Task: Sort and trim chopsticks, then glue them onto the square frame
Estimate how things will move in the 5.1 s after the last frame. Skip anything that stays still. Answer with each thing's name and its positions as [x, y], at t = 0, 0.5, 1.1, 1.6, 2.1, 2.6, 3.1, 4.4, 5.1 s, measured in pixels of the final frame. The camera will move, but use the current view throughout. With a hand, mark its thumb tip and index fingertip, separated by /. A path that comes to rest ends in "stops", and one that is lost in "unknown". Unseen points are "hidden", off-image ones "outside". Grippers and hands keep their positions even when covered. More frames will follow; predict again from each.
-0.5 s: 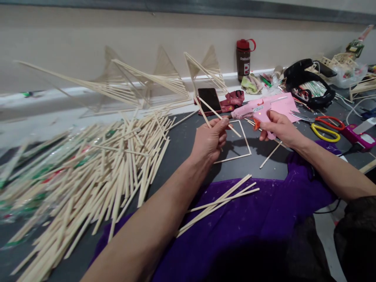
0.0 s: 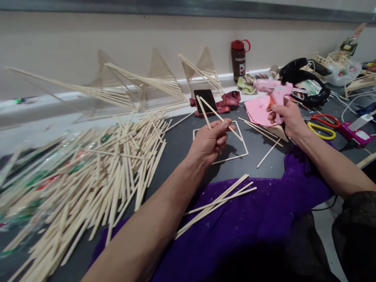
pink hot glue gun: [274, 90] [255, 107] [282, 90] [269, 126] [266, 132] stops
pair of wooden chopsticks: [213, 117] [231, 124] [215, 115] [217, 123] [221, 126] stops
left hand: [233, 123]/[229, 125] [253, 137]/[252, 139] [234, 125]/[232, 129] [232, 135]/[230, 133] [234, 140]/[234, 137] stops
right hand: [268, 107]/[272, 105] [251, 135]/[252, 132] [278, 107]/[276, 102] [268, 132]/[274, 141] [267, 141]/[280, 148] [264, 143]/[281, 147] stops

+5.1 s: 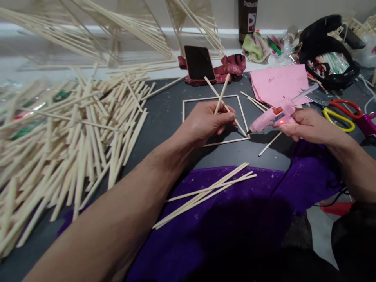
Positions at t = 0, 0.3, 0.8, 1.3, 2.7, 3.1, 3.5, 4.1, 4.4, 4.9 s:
pink hot glue gun: [276, 115] [275, 115] [275, 115] [276, 116] [274, 118] [279, 108] [286, 106] [288, 107] [285, 97] [271, 101]
pair of wooden chopsticks: [221, 99] [222, 99] [223, 98] [221, 97] [221, 98] [222, 99] [224, 98] [226, 98] [207, 83] [257, 122]
left hand: [237, 119]/[235, 116] [238, 119]/[235, 117] [239, 118]/[236, 115] [237, 116]/[236, 114] [240, 116]/[236, 114] [240, 117]/[236, 113] [242, 116]/[238, 114] [245, 117]/[239, 116] [232, 97]/[224, 96] [299, 130]/[284, 150]
right hand: [275, 129]/[293, 137] [276, 129]/[292, 137] [275, 129]/[291, 136] [279, 131]/[278, 133] [279, 130]/[294, 138] [285, 122]/[280, 126] [293, 110]/[277, 119] [297, 107]/[281, 121] [283, 110]/[279, 118] [277, 109]/[275, 83]

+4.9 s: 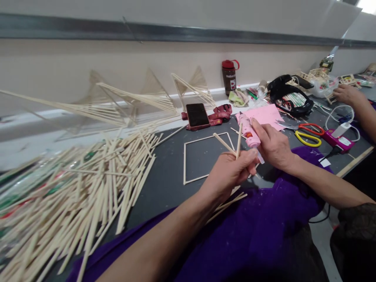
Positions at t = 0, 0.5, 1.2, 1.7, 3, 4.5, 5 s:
pink hot glue gun: [249, 134] [248, 132] [262, 130] [257, 143] [257, 147] [257, 147] [258, 144]
pair of wooden chopsticks: [236, 152] [237, 154] [222, 143] [217, 143] [220, 144] [224, 144] [226, 142]
left hand: [263, 152]/[259, 168] [262, 156]/[259, 165] [236, 149]/[234, 143] [225, 144]/[227, 145] [230, 145]/[230, 147] [232, 153]/[230, 147] [232, 151]/[230, 148]
right hand: [254, 139]/[250, 122] [258, 138]/[251, 123] [262, 138]/[262, 144] [257, 149]/[263, 160] [256, 154]/[273, 161] [257, 154]/[271, 161] [258, 152]/[271, 159]

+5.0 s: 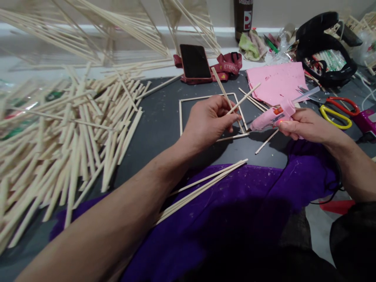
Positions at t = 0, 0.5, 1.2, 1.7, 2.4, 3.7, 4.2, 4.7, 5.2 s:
right hand: [273, 124]/[287, 136] [274, 127]/[289, 138] [274, 129]/[293, 140] [275, 127]/[279, 137] [275, 129]/[291, 139] [275, 128]/[288, 136] [278, 126]/[288, 137] [276, 128]/[287, 138] [277, 131]/[293, 139]

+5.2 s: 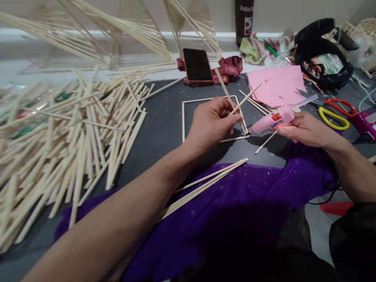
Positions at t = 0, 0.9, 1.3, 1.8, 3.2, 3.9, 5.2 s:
pink hot glue gun: [274, 119] [275, 119] [274, 118] [275, 118] [276, 117] [276, 117] [283, 110]
pair of wooden chopsticks: [234, 105] [234, 104] [233, 104] [232, 104] [229, 103] [230, 103] [218, 97]
left hand: [241, 118]/[237, 114] [241, 120]/[237, 115] [240, 118]/[236, 113] [239, 118]/[235, 113] [238, 117]/[234, 111] [238, 116]/[233, 110] [235, 107]/[226, 104]
right hand: [276, 131]/[292, 139] [276, 129]/[292, 138] [276, 130]/[290, 138] [275, 130]/[288, 138] [276, 127]/[281, 137] [276, 126]/[279, 137] [281, 120]/[278, 131]

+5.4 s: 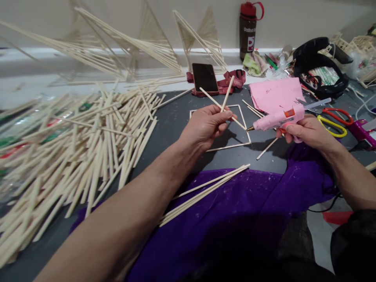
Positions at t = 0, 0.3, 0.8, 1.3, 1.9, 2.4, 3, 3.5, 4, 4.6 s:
right hand: [281, 127]/[278, 136] [282, 126]/[279, 136] [281, 126]/[278, 134] [283, 124]/[275, 132] [287, 119]/[280, 133] [283, 121]/[285, 137] [283, 122]/[289, 138] [280, 123]/[287, 138] [278, 123]/[284, 138] [296, 102]/[273, 126]

